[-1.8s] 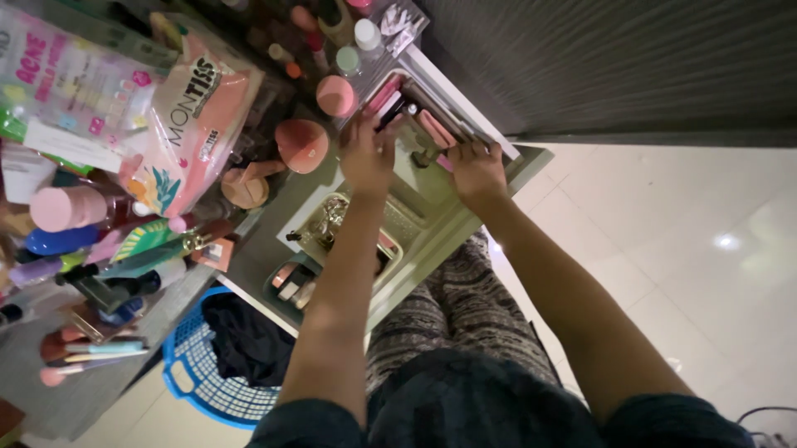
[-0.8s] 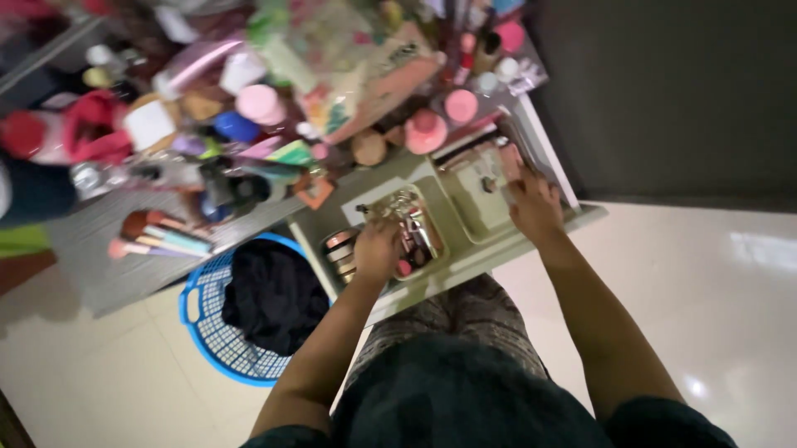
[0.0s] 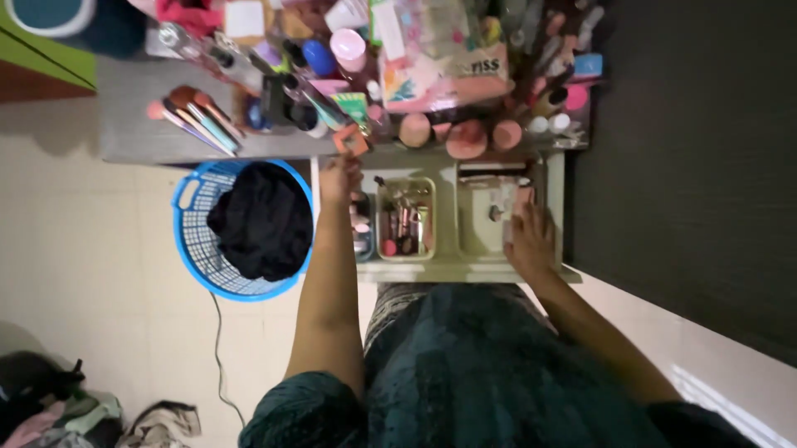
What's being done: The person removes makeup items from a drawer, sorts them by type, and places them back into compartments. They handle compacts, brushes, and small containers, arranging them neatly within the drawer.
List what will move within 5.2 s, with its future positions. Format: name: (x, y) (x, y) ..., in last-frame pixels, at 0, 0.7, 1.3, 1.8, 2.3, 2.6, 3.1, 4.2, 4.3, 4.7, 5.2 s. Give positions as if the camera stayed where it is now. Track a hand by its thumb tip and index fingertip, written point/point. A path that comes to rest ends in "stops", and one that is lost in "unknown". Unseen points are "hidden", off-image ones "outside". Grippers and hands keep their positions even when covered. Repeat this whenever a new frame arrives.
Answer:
peach square compact: (351, 141) (475, 206) (492, 194) (494, 206) (502, 209) (496, 217) (506, 237) hidden hidden hidden hidden
left hand: (349, 154)/(349, 162) (463, 215)/(459, 197) (480, 202)/(475, 191) (483, 220)/(475, 205) (494, 224)/(490, 222) (484, 225)/(484, 218) (504, 240)/(498, 235) (503, 244)/(507, 243) (503, 255)/(500, 253) (486, 239)/(487, 234) (398, 203)/(393, 196)
right hand: (509, 244)/(514, 217) (514, 250)/(520, 221) (516, 249)/(522, 219) (518, 250)/(519, 219) (517, 251)/(517, 225) (516, 252)/(520, 229) (519, 255)/(523, 227) (513, 258)/(508, 242) stops

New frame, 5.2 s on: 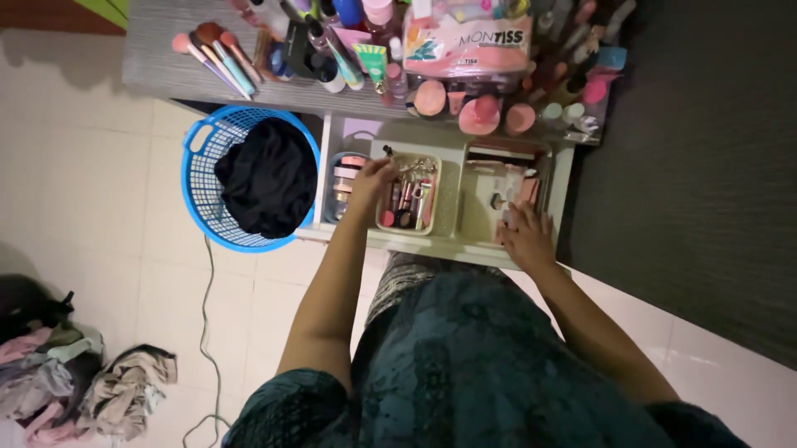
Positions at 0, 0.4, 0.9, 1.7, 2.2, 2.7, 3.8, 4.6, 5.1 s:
small pink tube: (456, 102) (456, 102) (456, 111) hidden hidden (513, 206) (509, 216) hidden hidden
left hand: (395, 167)/(391, 161) (434, 119)/(436, 97) (459, 115)/(456, 104) (501, 196)/(502, 197) (508, 197)/(508, 200) (510, 208)/(512, 197) (505, 208)/(509, 204) (482, 204)/(488, 199) (487, 129)/(478, 92)

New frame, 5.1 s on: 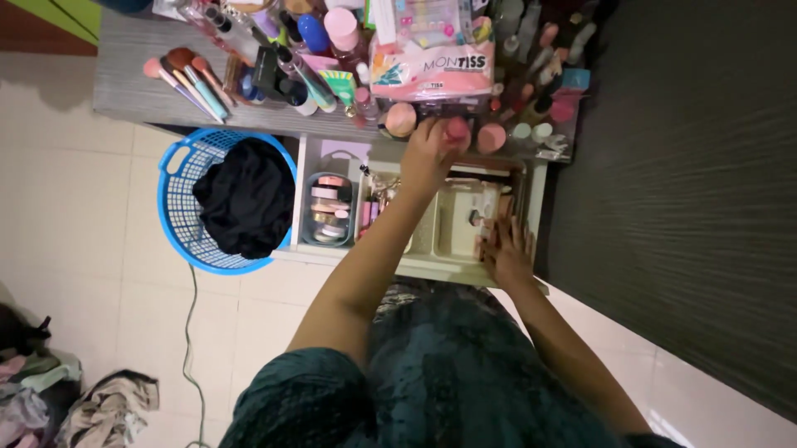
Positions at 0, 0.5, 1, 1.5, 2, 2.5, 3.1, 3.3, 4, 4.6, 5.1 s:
rose makeup sponge: (457, 128) (468, 139) (476, 205) (488, 200) stops
round pink compact: (453, 141) (453, 141) (453, 141) (453, 141) (453, 141) (453, 141) (460, 202) (457, 237) (468, 239) (472, 241) hidden
left hand: (458, 153)/(448, 119) (477, 145)/(469, 130) (478, 211)/(473, 198) (478, 206)/(482, 194) (481, 209)/(481, 196) (461, 180)/(453, 169) (452, 208)/(447, 193) (446, 241)/(456, 234) (468, 243)/(465, 234) (462, 242)/(465, 241) (404, 186)/(400, 178)

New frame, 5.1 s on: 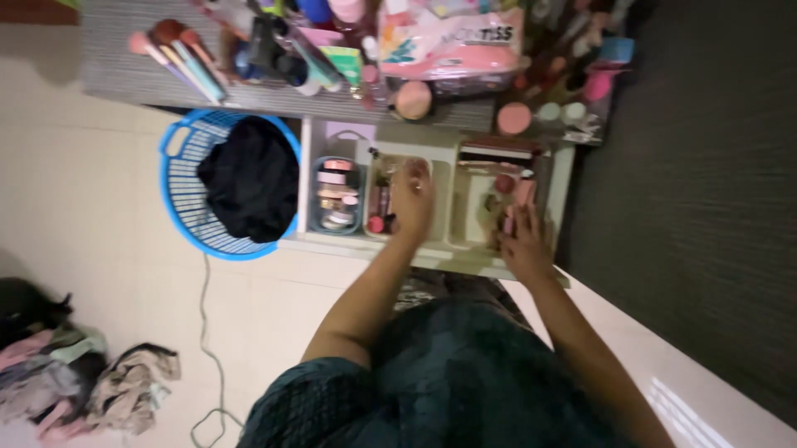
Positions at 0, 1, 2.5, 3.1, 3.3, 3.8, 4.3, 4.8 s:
small gold-capped bottle: (356, 91) (355, 118) (498, 215) stops
left hand: (424, 173)/(420, 163) (374, 111)/(356, 102) (491, 215)/(498, 207) (489, 216)/(496, 205) (489, 214)/(497, 205) (479, 226)/(479, 210) (459, 216)/(457, 213) (407, 217)/(408, 212)

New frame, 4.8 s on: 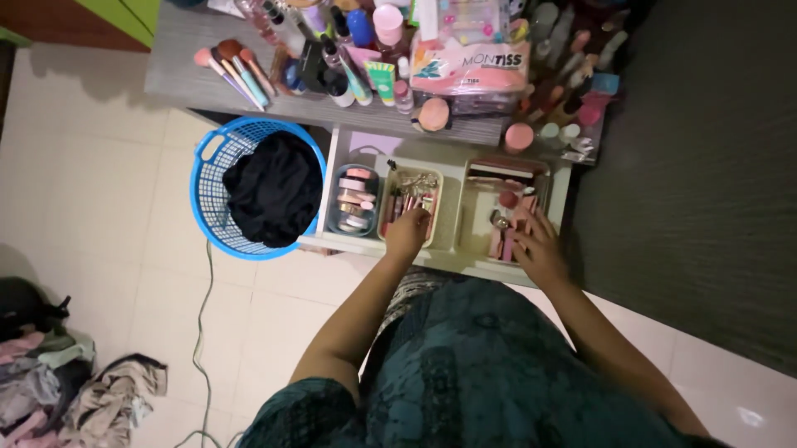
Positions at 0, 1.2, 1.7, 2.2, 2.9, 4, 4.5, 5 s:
brown makeup palette: (279, 70) (279, 70) (279, 70) (282, 76) (412, 179) (504, 257) (513, 220) (513, 156)
left hand: (427, 219)/(428, 216) (262, 129)/(260, 132) (267, 89)/(259, 87) (272, 83)/(270, 82) (400, 161)/(405, 155) (494, 274)/(495, 227) (460, 229)/(471, 185) (481, 183)/(485, 161)
right hand: (512, 244)/(509, 235) (488, 238)/(487, 226) (436, 225)/(432, 210) (463, 231)/(461, 217) (486, 228)/(486, 214) (504, 292)/(516, 236) (530, 227)/(531, 218) (531, 166)/(533, 155)

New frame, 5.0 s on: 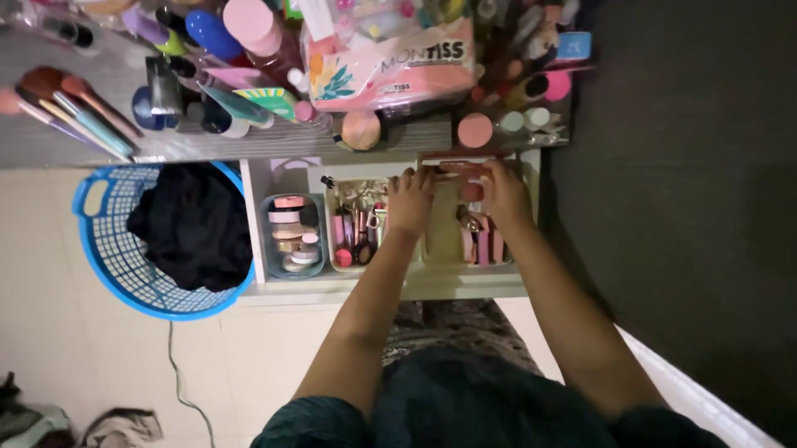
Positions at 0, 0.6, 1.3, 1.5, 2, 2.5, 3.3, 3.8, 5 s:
brown makeup palette: (461, 169) (449, 167) (452, 169) (451, 169) (452, 164) (454, 164) (450, 193) (442, 193) (447, 203)
left hand: (433, 197)/(433, 171) (434, 192)/(435, 174) (435, 195)/(432, 170) (436, 195)/(434, 172) (436, 189)/(435, 177) (436, 187)/(432, 185) (424, 206)/(417, 183) (424, 216)/(418, 195) (388, 251)/(385, 251)
right hand: (483, 178)/(484, 164) (470, 175)/(467, 164) (474, 174)/(473, 163) (471, 174)/(468, 165) (459, 178)/(457, 164) (464, 177)/(464, 175) (457, 200)/(460, 195) (453, 197)/(455, 185) (493, 245)/(495, 237)

